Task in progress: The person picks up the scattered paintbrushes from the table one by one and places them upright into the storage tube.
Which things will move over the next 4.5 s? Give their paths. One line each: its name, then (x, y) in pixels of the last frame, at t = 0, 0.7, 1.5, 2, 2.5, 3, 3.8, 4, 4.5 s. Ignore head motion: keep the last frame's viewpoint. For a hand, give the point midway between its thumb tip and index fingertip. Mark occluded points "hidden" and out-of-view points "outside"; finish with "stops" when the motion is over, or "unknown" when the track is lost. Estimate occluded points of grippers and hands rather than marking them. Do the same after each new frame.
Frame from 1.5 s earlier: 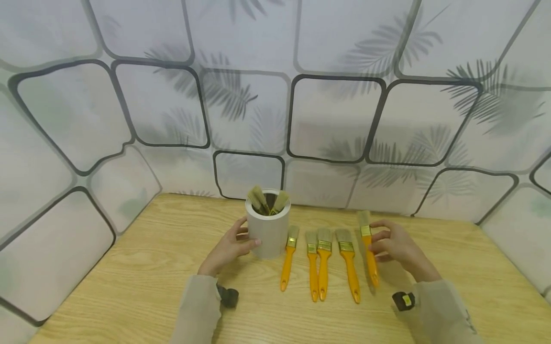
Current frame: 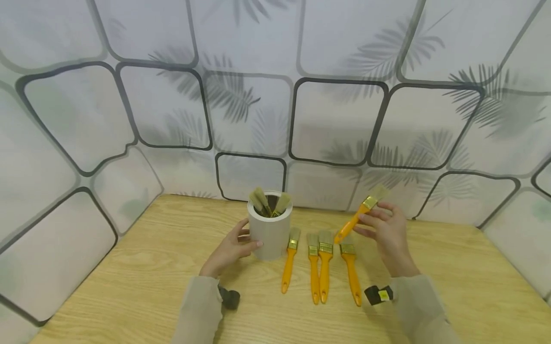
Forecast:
narrow paintbrush with orange handle: (360, 213) (355, 206) (334, 196) (317, 192) (287, 190) (261, 201) stops
right hand: (369, 208) (365, 202) (342, 196) (322, 190) (293, 189) (311, 195) (342, 211) (346, 214) (353, 225)

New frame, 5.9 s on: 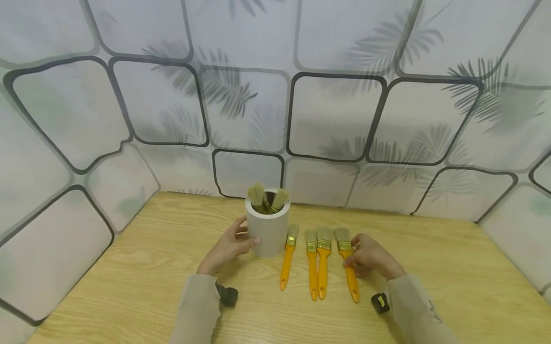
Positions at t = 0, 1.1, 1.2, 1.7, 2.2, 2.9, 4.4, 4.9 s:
wide paintbrush with orange handle: (349, 262) (346, 250) (346, 248) (346, 241) (346, 231) (341, 216) (311, 181) (294, 183)
right hand: (348, 255) (348, 237) (349, 236) (351, 229) (353, 219) (352, 208) (314, 180) (299, 180)

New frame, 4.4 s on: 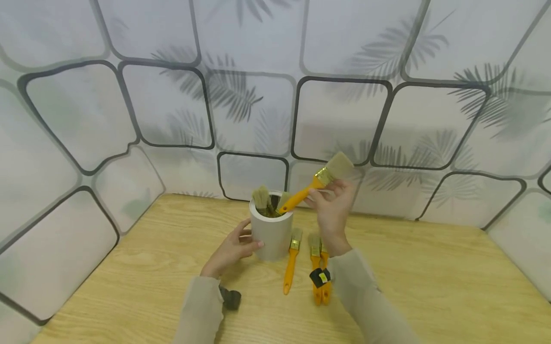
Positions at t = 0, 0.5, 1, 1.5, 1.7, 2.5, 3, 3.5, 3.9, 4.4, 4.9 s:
wide paintbrush with orange handle: (315, 184) (299, 186) (269, 200) stops
right hand: (319, 183) (303, 183) (314, 188) (331, 203) (336, 209) (340, 230) (336, 241) (331, 255) (327, 263) (329, 254) (329, 245)

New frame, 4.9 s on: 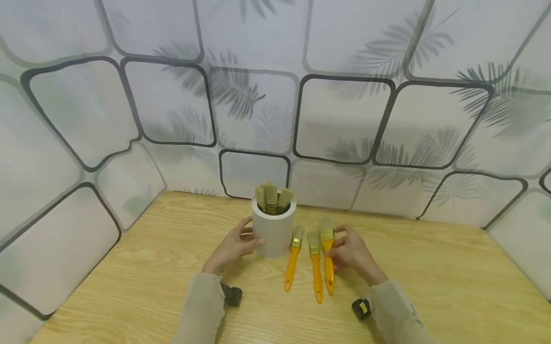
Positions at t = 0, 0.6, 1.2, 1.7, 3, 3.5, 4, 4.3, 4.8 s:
wide paintbrush with orange handle: (328, 254) (330, 240) (332, 226) (335, 209) (323, 181) (297, 184) (288, 199) (288, 199) (280, 198)
right hand: (330, 243) (334, 230) (339, 216) (341, 206) (327, 178) (300, 179) (312, 187) (307, 195) (285, 204)

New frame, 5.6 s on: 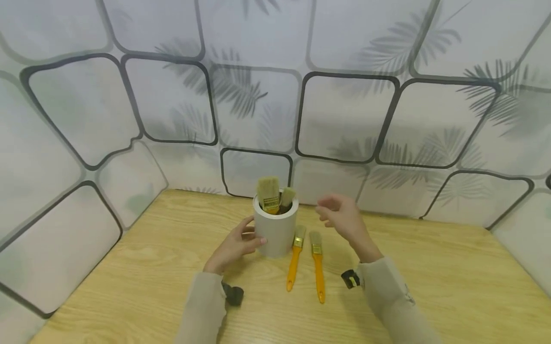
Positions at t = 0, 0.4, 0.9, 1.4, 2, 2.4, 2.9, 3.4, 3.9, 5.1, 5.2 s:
narrow paintbrush with orange handle: (319, 266) (319, 266) (319, 266) (319, 266) (322, 266) (324, 258) (335, 210) (331, 180) (297, 187) (276, 206) (276, 206)
right hand: (316, 206) (328, 221) (328, 243) (323, 255) (323, 262) (325, 247) (338, 207) (333, 180) (304, 180) (315, 236) (313, 238)

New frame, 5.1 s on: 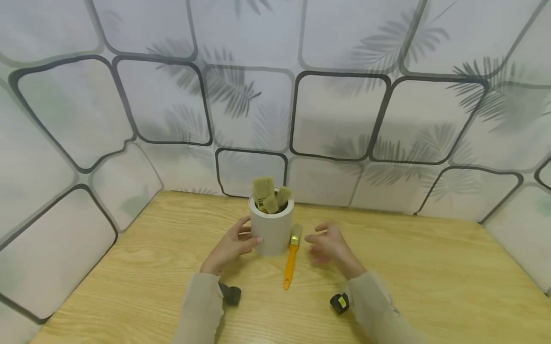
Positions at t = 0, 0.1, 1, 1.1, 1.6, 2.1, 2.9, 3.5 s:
narrow paintbrush with orange handle: (292, 256) (292, 256) (289, 253) (289, 253) (292, 254) (304, 239) (321, 205) (313, 173)
right hand: (311, 234) (309, 236) (297, 238) (295, 239) (295, 240) (309, 229) (329, 199) (323, 170)

